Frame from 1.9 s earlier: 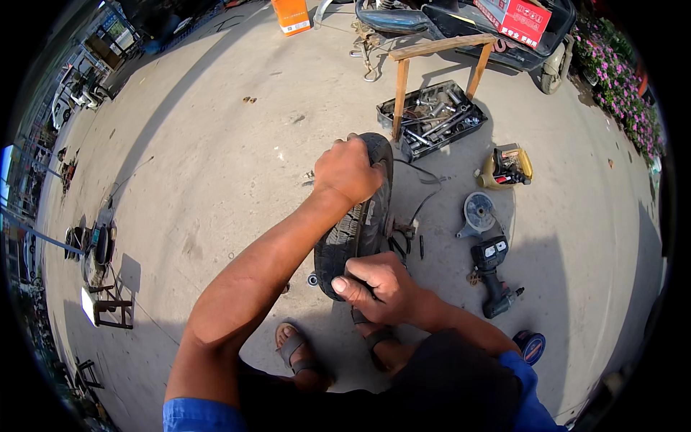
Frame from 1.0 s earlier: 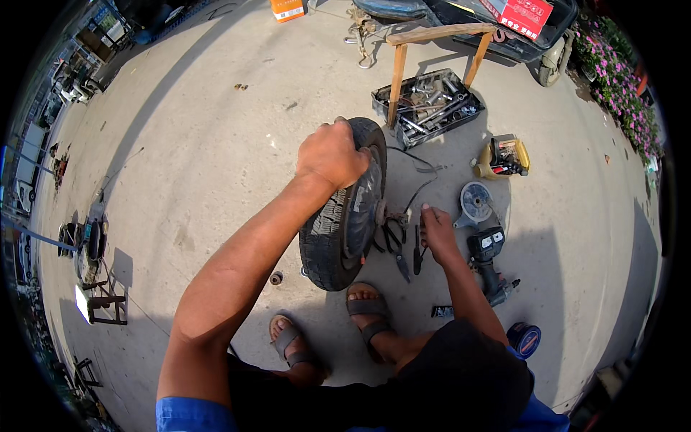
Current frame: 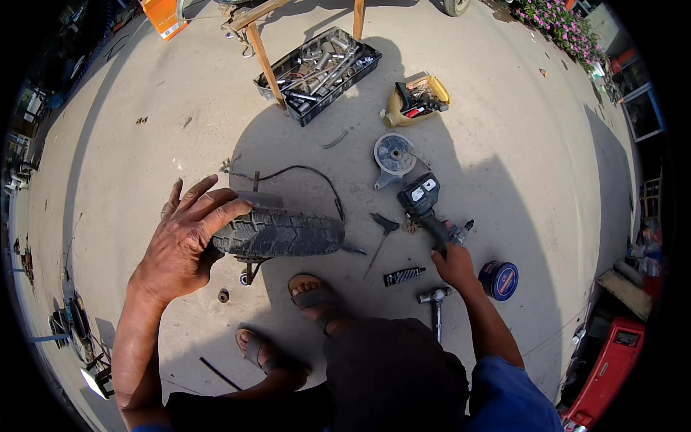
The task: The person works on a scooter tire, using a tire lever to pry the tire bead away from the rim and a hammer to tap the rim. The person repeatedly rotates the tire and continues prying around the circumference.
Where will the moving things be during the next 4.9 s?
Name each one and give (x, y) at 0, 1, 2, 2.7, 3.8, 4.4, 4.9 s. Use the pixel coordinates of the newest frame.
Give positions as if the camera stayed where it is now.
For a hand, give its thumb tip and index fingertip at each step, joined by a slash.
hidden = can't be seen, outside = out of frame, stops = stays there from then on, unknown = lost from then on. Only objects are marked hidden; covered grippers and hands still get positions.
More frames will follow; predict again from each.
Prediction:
scooter wheel with black tire: (272, 231) (201, 243) (194, 253) stops
steel ball-peen hammer: (437, 313) (431, 295) (247, 229) (263, 218) (277, 210) stops
left hand: (216, 252)/(252, 209) (170, 215)/(159, 189) (159, 230)/(146, 204) (160, 236)/(145, 207) stops
right hand: (431, 255)/(440, 258) (427, 312)/(432, 310) (250, 237)/(264, 250) (265, 224)/(276, 244) (275, 211)/(280, 236) (280, 208)/(282, 234) (276, 208)/(285, 233)

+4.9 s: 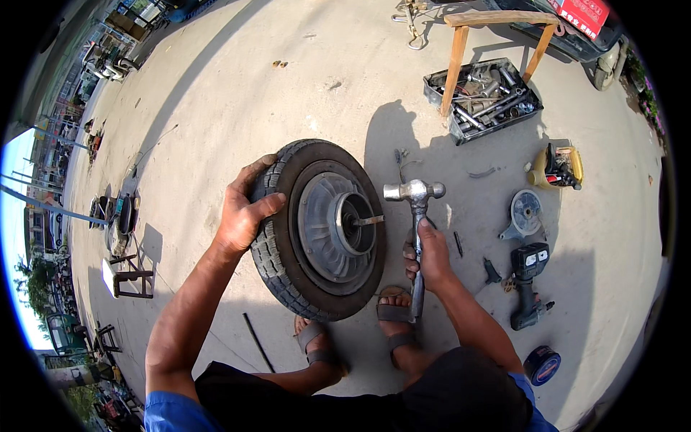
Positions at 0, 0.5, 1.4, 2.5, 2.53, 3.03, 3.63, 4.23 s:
steel ball-peen hammer: (418, 221) (408, 229) (409, 230) (384, 247) (386, 245) (385, 243) (409, 229) (380, 247)
right hand: (415, 220)/(410, 246) (409, 221)/(404, 249) (411, 229)/(406, 250) (386, 254)/(389, 266) (386, 253)/(390, 265) (385, 252)/(390, 267) (404, 241)/(400, 257) (364, 264)/(379, 271)

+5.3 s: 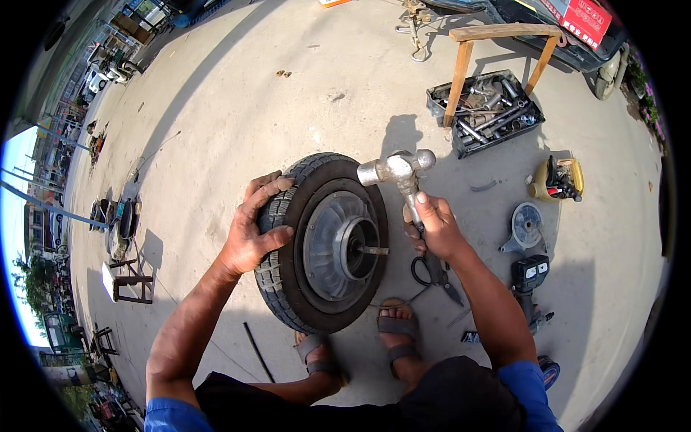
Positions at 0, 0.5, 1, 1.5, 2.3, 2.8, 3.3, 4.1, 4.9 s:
scooter wheel with black tire: (322, 243) (323, 243) (325, 240) (321, 240) (325, 241) (333, 237) (336, 236) (338, 242) (347, 245)
steel ball-peen hammer: (411, 199) (388, 205) (422, 211) (436, 242) (422, 300) (438, 311) (423, 317) (416, 285) (517, 278)
left hand: (291, 237)/(293, 182) (288, 238)/(292, 185) (285, 231)/(291, 179) (270, 223)/(274, 180) (281, 198)/(277, 170) (283, 182)/(278, 163) (290, 179)/(283, 159) (304, 196)/(295, 164) (311, 211)/(306, 171)
right hand: (412, 195)/(406, 224) (395, 199)/(395, 229) (418, 201)/(409, 227) (425, 236)/(409, 257) (414, 280)/(414, 292) (413, 286)/(412, 299) (402, 296)/(405, 300) (401, 276)/(404, 278) (470, 263)/(476, 272)

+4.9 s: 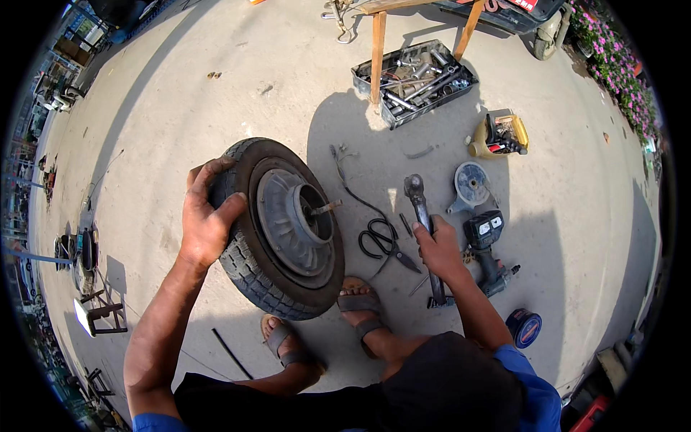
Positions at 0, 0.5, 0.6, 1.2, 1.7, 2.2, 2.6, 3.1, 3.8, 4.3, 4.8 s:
scooter wheel with black tire: (281, 228) (279, 228) (280, 227) (281, 225) (269, 228) (272, 228) (271, 228) (271, 228) (273, 228) (282, 238) (291, 256)
green-handled T-shaped prying tool: (444, 250) (444, 250) (444, 250) (444, 250) (442, 250) (371, 252) (353, 250) (351, 252) (351, 253) (362, 262) (366, 268)
steel ball-peen hammer: (422, 214) (459, 318) (465, 324) (483, 325) stops
left hand: (240, 200)/(231, 164) (237, 195)/(228, 160) (240, 194)/(231, 158) (251, 199)/(240, 157) (237, 201)/(228, 166) (232, 205)/(223, 172) (233, 204)/(224, 170) (234, 202)/(224, 170) (238, 199)/(230, 168) (262, 220)/(244, 179) (297, 259)/(274, 213)
right hand: (414, 228)/(424, 236) (456, 336)/(467, 332) (459, 341)/(470, 339) (460, 279)/(465, 285) (449, 247)/(457, 255) (372, 254)/(379, 242) (349, 251)/(359, 246) (348, 257)/(356, 247) (344, 258)/(351, 250) (356, 258)/(362, 262) (366, 254)/(371, 269)

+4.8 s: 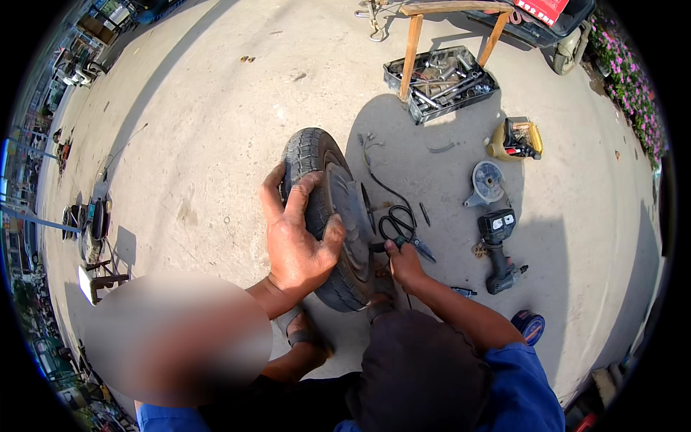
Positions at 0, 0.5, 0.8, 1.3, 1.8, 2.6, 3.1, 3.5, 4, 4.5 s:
scooter wheel with black tire: (328, 218) (331, 226) (335, 228) (333, 208) (333, 196) (330, 194) (328, 193) (341, 200) (370, 223) (380, 218)
green-handled T-shaped prying tool: (389, 247) (392, 249) (393, 250) (390, 239) (388, 233) (388, 232) (384, 231) (393, 241) (409, 262) (435, 237)
left hand: (334, 222)/(317, 177) (344, 239)/(333, 197) (348, 244)/(338, 203) (327, 188)/(314, 152) (313, 157)/(304, 129) (306, 154)/(298, 129) (306, 154)/(298, 129) (329, 168)/(315, 140) (395, 235)/(387, 202) (433, 241)/(432, 208)
right hand: (386, 238)/(389, 254) (388, 241)/(392, 256) (387, 242)/(391, 258) (386, 229)/(386, 248) (386, 223)/(383, 243) (384, 228)/(382, 245) (381, 229)/(378, 244) (390, 237)/(386, 255) (409, 251)/(411, 274) (414, 245)/(418, 263)

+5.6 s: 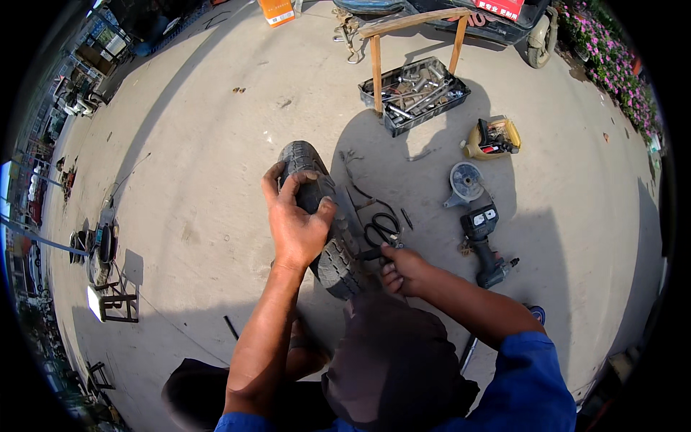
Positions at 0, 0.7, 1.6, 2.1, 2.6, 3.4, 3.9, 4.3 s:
scooter wheel with black tire: (324, 220) (312, 218) (317, 216) (318, 216) (356, 215) (360, 222) (346, 217) (329, 217)
green-handled T-shaped prying tool: (379, 253) (362, 226) (363, 226) (367, 230) (419, 244) (412, 241) (407, 239) (388, 237)
left hand: (324, 202)/(312, 177) (299, 199)/(287, 178) (309, 202)/(294, 178) (312, 202)/(299, 179) (398, 229)/(391, 198) (420, 235)/(414, 208) (374, 219)/(366, 191) (329, 198)/(318, 175)
right hand: (383, 242)/(385, 257) (358, 227)/(362, 247) (355, 237)/(353, 227) (361, 237)/(360, 237) (412, 240)/(414, 269) (426, 255)/(427, 272) (403, 234)/(407, 263) (391, 238)/(395, 217)

